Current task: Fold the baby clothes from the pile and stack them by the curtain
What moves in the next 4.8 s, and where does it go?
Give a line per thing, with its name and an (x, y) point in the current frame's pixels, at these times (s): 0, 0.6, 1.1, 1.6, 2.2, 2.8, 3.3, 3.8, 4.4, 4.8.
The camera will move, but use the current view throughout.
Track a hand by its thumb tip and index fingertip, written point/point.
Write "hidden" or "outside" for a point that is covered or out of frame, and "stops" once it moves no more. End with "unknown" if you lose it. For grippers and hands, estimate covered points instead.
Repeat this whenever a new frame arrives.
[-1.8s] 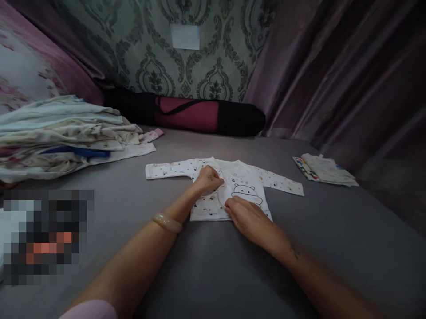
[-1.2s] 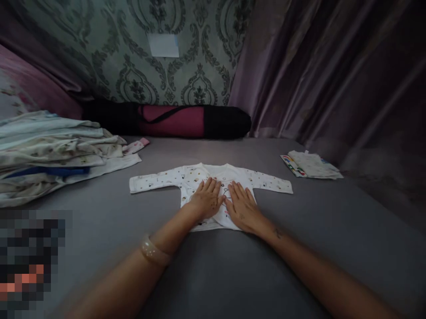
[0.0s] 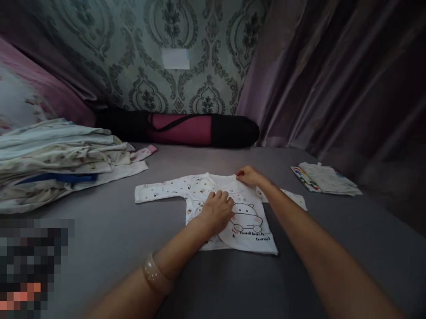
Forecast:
left hand: (234, 214)/(230, 206) (245, 243)/(235, 217) (195, 264)/(193, 239) (187, 256)/(188, 258) (181, 191)/(179, 181) (144, 191)/(142, 184) (238, 189)/(241, 184) (255, 192)/(252, 183) (253, 195)/(256, 194) (228, 175)/(230, 178)
right hand: (237, 177)/(235, 177) (229, 184)/(232, 175) (205, 195)/(204, 183) (203, 211)/(202, 193) (249, 191)/(253, 183) (295, 201)/(292, 196) (299, 198)/(297, 197) (295, 174)/(296, 174) (252, 169)/(248, 165) (242, 170)/(238, 167)

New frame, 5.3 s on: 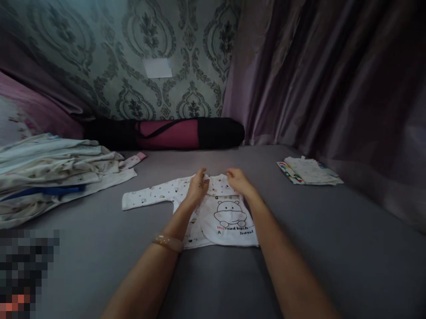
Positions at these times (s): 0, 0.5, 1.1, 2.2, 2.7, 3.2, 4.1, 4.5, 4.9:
left hand: (207, 181)/(207, 170) (205, 187)/(210, 177) (201, 188)/(201, 175) (145, 179)/(143, 186) unknown
right hand: (229, 174)/(224, 174) (210, 188)/(215, 179) (227, 188)/(233, 178) (198, 193)/(203, 180) (186, 186)/(193, 176) (172, 191)/(178, 180) (219, 168)/(206, 180) (211, 183)/(210, 183) (219, 180)/(217, 179)

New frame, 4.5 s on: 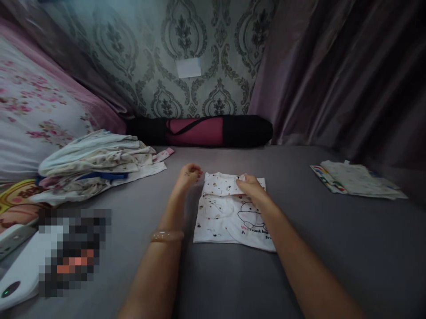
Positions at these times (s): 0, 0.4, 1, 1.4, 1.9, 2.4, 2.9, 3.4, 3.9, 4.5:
left hand: (197, 173)/(201, 169) (208, 184)/(214, 177) (211, 176)/(216, 174) (224, 182)/(221, 175) (223, 187)/(218, 177) (209, 183)/(209, 176) (196, 176)/(201, 173) (194, 174)/(202, 173) (201, 178)/(206, 174) (214, 196)/(213, 184)
right hand: (235, 182)/(234, 182) (242, 180)/(240, 179) (246, 182)/(241, 175) (217, 196)/(217, 181) (231, 193)/(237, 182) (244, 187)/(245, 177) (229, 191)/(229, 180) (212, 189)/(214, 179) (207, 182)/(209, 174) (260, 225)/(255, 206)

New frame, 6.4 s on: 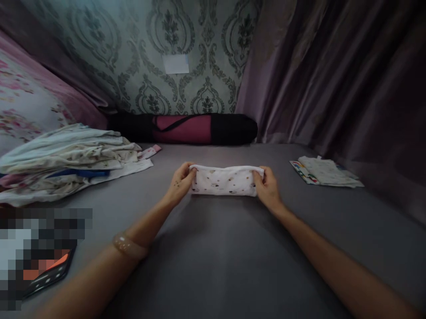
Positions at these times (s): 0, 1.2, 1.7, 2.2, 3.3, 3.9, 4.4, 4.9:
left hand: (197, 170)/(199, 170) (198, 169)/(197, 171) (207, 168)/(207, 163) (212, 178)/(207, 170) (189, 161)/(193, 167) (187, 161)/(192, 167) (186, 161)/(192, 167) (183, 160)/(190, 164)
right hand: (255, 173)/(255, 171) (246, 170)/(247, 173) (231, 168)/(229, 162) (218, 180)/(220, 172) (233, 179)/(236, 171) (215, 181)/(215, 173) (202, 181)/(203, 171) (188, 179)/(194, 169)

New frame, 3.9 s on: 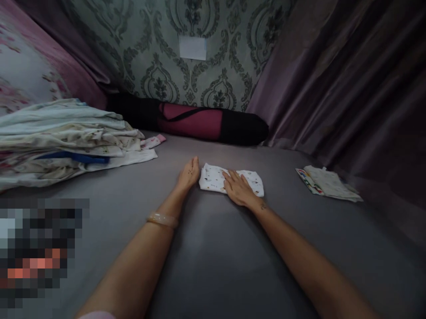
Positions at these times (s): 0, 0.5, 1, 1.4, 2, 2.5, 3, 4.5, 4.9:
white printed baby shirt: (231, 181) (231, 181) (231, 181) (232, 182) (232, 183) (232, 183) (235, 180) (218, 179) (214, 185)
left hand: (196, 158)/(200, 164) (196, 158)/(199, 164) (192, 156)/(197, 161) (203, 165)/(199, 172) (206, 172)/(199, 180) (209, 170)/(205, 163) (204, 170)/(209, 165) (231, 191)/(233, 180) (207, 166)/(210, 169)
right hand: (225, 183)/(224, 174) (210, 180)/(211, 170) (196, 178)/(202, 167) (218, 166)/(218, 160) (255, 181)/(259, 188) (254, 177)/(259, 179) (257, 180)/(256, 172) (223, 168)/(225, 169) (211, 172)/(213, 173)

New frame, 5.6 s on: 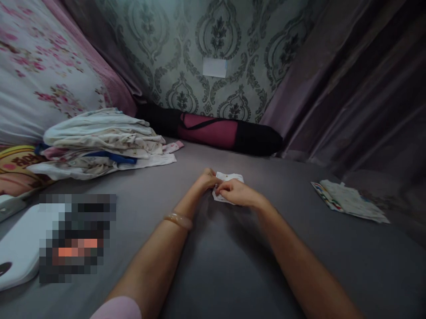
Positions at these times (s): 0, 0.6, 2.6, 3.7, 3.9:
white printed baby shirt: (228, 187) (227, 189) (235, 187) (245, 195) (237, 187)
left hand: (223, 183)/(218, 178) (216, 175)/(214, 176) (237, 181)/(232, 182) (258, 187)/(257, 179) (261, 203)/(259, 191)
right hand: (223, 190)/(217, 195) (223, 184)/(224, 176) (274, 174)/(262, 175) (279, 182)/(273, 183) (278, 182)/(273, 184)

